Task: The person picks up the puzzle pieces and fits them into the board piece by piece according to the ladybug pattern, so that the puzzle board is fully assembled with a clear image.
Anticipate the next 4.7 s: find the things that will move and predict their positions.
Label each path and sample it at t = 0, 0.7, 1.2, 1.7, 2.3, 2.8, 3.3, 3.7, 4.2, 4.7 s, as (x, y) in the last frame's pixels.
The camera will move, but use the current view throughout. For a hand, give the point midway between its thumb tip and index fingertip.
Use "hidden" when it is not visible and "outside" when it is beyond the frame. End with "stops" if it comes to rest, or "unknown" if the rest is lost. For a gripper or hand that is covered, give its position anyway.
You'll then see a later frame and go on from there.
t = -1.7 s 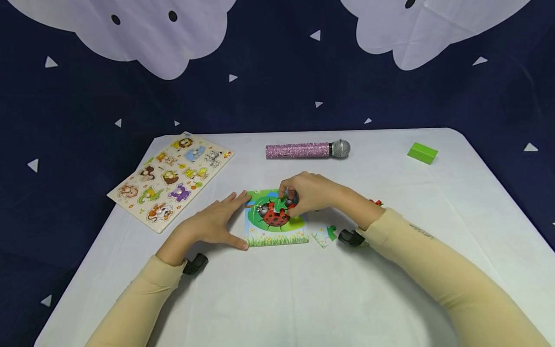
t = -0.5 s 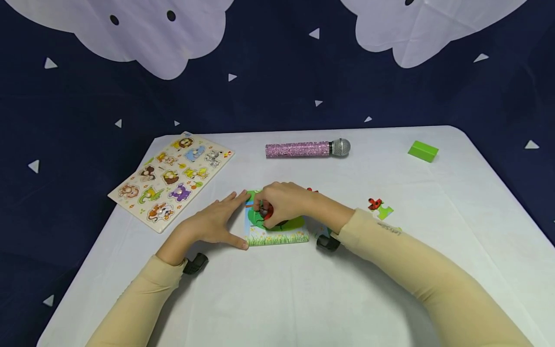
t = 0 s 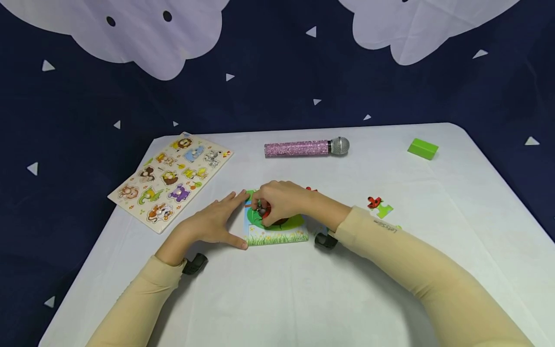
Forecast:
right hand: (260, 218) (258, 217) (258, 218) (259, 219) (272, 206) (294, 192) (307, 193) (312, 197) stops

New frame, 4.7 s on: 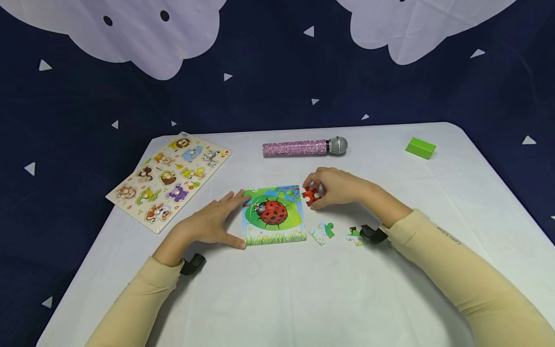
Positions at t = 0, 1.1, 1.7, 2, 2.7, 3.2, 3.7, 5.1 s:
red spotted puzzle piece: (311, 196) (313, 200) (312, 200) (304, 195) (265, 202) stops
right hand: (308, 199) (319, 201) (319, 203) (314, 201) (289, 207) (279, 211) stops

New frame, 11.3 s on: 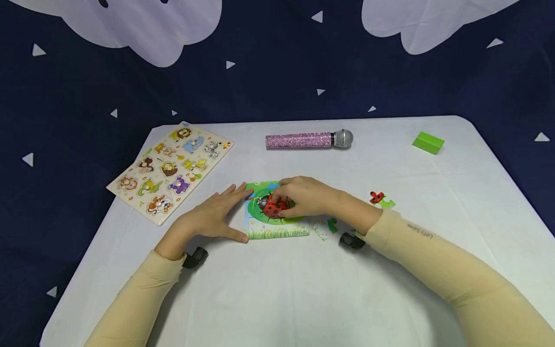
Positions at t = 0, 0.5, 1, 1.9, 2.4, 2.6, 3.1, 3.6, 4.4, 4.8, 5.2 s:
red and lime puzzle piece: (381, 200) (381, 200) (381, 200) (381, 200) (381, 200) (381, 200) (381, 200) (382, 199) (378, 199) (372, 196) (352, 192)
right hand: (278, 211) (279, 211) (277, 211) (314, 185) (353, 183) (366, 188) (378, 199) (379, 203) (381, 204) (375, 200) (357, 195)

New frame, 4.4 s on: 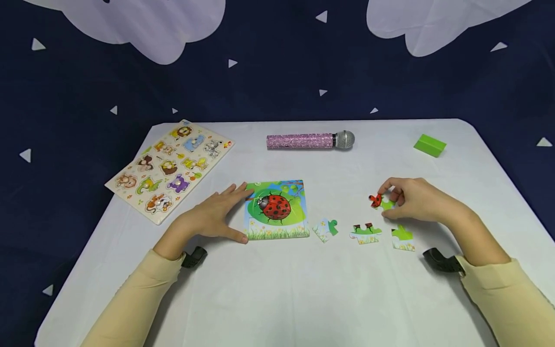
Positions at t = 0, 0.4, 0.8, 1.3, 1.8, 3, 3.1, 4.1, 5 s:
red and lime puzzle piece: (381, 201) (374, 199) (354, 194) (321, 193) (299, 202) stops
right hand: (382, 207) (376, 203) (358, 197) (326, 195) (304, 205) (296, 209) (295, 209) (317, 215) (323, 234)

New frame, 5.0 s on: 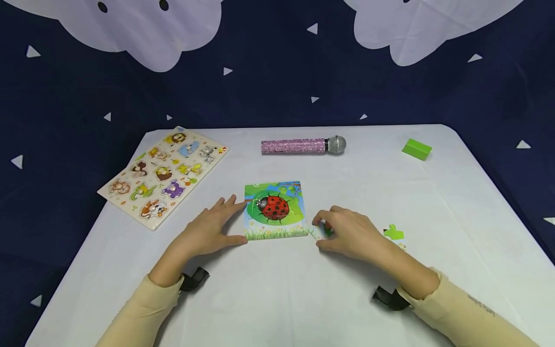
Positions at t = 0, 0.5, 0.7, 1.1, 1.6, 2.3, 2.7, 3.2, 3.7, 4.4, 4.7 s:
pale blue and green corner puzzle piece: (321, 230) (321, 230) (322, 230) (321, 229) (321, 230) (320, 228) (316, 226) (289, 218) (271, 221) (258, 222) (257, 223)
right hand: (318, 235) (318, 234) (320, 234) (320, 233) (322, 234) (323, 232) (320, 230) (292, 223) (272, 225) (258, 229) (257, 228)

